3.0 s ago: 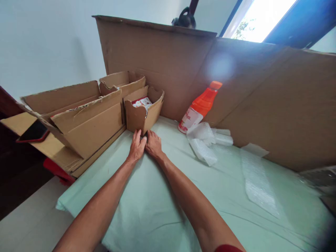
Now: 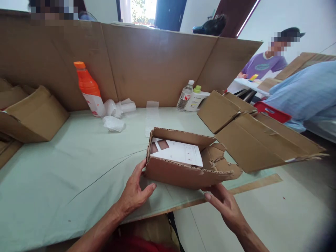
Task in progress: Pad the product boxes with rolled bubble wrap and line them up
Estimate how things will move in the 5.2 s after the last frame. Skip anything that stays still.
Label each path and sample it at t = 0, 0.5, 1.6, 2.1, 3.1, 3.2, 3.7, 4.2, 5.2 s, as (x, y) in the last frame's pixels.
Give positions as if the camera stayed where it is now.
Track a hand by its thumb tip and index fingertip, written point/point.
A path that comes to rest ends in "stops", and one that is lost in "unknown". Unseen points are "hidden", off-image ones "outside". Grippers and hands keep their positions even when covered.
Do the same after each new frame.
cardboard box with white carton: (186, 161) (112, 154) (108, 131) stops
long bubble wrap strip: (153, 115) (153, 115) (153, 115) (153, 115) (153, 154) (153, 160) (154, 161) (154, 158) (150, 174)
left hand: (152, 183)/(146, 160) (94, 178)/(85, 168) (103, 155)/(91, 148) (102, 153)/(91, 148) (124, 185)/(123, 168) (142, 195)/(142, 175) (145, 181)/(145, 166) (146, 179)/(148, 162) (143, 196)/(149, 184)
right hand: (205, 192)/(201, 184) (146, 186)/(146, 162) (137, 155)/(139, 138) (151, 141)/(147, 136) unknown

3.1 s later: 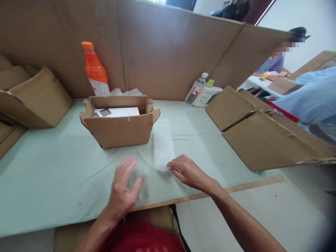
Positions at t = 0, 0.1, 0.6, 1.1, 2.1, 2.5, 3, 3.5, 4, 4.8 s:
long bubble wrap strip: (163, 148) (163, 154) (164, 155) (165, 151) (162, 167) (159, 166) (161, 176) (160, 173) (154, 184) (155, 110)
left hand: (135, 176)/(135, 160) (152, 187)/(153, 168) (154, 174)/(154, 158) (155, 171)/(159, 156) (153, 188)/(159, 176) (151, 179)/(153, 169) (150, 184)/(152, 172) (147, 182)/(139, 168) (152, 188)/(151, 179) (110, 150)/(112, 147)

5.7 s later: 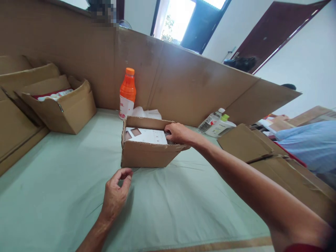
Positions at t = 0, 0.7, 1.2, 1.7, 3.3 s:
cardboard box with white carton: (150, 143) (150, 144) (146, 154) (22, 153) hidden
cardboard box with purple-edged white packs: (294, 181) (294, 181) (294, 181) hidden outside
long bubble wrap strip: (170, 138) (170, 139) (165, 144) hidden hidden
left hand: (131, 173)/(131, 172) (130, 158)/(120, 145) (122, 183)/(113, 169) (22, 196)/outside unknown
right hand: (170, 136)/(167, 138) (168, 161)/(169, 151) (165, 164)/(167, 163) (76, 144)/(72, 130) (252, 175)/(255, 167)

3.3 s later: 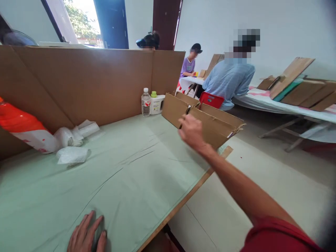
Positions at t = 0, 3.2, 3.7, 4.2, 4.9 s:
cardboard box with purple-edged white packs: (215, 127) (70, 181) (47, 188) (50, 170) (49, 177)
bubble wrap sheet: (67, 137) (67, 137) (67, 137) (67, 137) (139, 173)
right hand: (178, 131)/(177, 124) (126, 145)/(122, 142) (119, 183)/(110, 169) (115, 169)/(105, 157) (138, 181)/(127, 181)

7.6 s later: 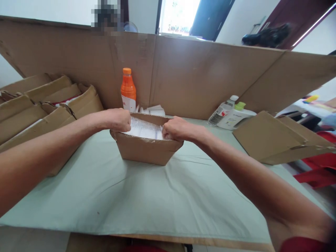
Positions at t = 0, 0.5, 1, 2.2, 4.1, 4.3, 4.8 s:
cardboard box with purple-edged white packs: (146, 142) (146, 142) (146, 142) (104, 133) (96, 112) stops
bubble wrap sheet: (145, 130) (148, 132) (151, 133) (103, 128) hidden hidden hidden
left hand: (122, 129)/(121, 130) (126, 123)/(126, 125) (130, 123)/(132, 123) (109, 170)/(93, 153) (116, 144)/(110, 134) (129, 153)/(126, 145) (158, 157)/(157, 150)
right hand: (172, 135)/(171, 141) (175, 129)/(170, 135) (181, 129)/(174, 131) (123, 138)/(126, 126) (143, 178)/(140, 168) (144, 180)/(140, 169) (146, 214)/(140, 198)

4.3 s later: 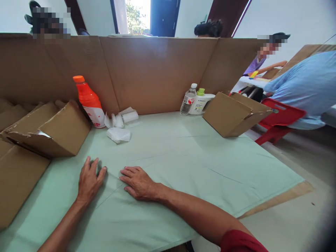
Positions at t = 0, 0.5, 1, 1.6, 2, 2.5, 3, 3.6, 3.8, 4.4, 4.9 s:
cardboard box with white carton: (235, 115) (235, 115) (235, 115) (218, 120) (171, 157) (162, 169) (129, 158) (119, 157) (119, 157) (105, 158) (113, 144)
folded bubble wrap piece: (119, 135) (119, 135) (119, 135) (119, 135) (119, 135) (119, 135) (119, 135) (119, 135) (119, 128) (157, 132) (157, 132)
left hand: (104, 166)/(100, 158) (137, 159)/(135, 152) (146, 194)/(148, 179) (133, 200)/(137, 191) (130, 204)/(121, 187) (138, 206)/(127, 184) (111, 182)/(107, 175) (99, 177)/(96, 173) (98, 177)/(96, 172) (97, 178)/(91, 178) (105, 164)/(99, 161)
right hand: (125, 189)/(120, 179) (130, 228)/(122, 212) (209, 127)/(210, 121) (218, 119)/(222, 122) (201, 162)/(198, 164) (192, 165)/(187, 169) (161, 165)/(155, 169) unknown

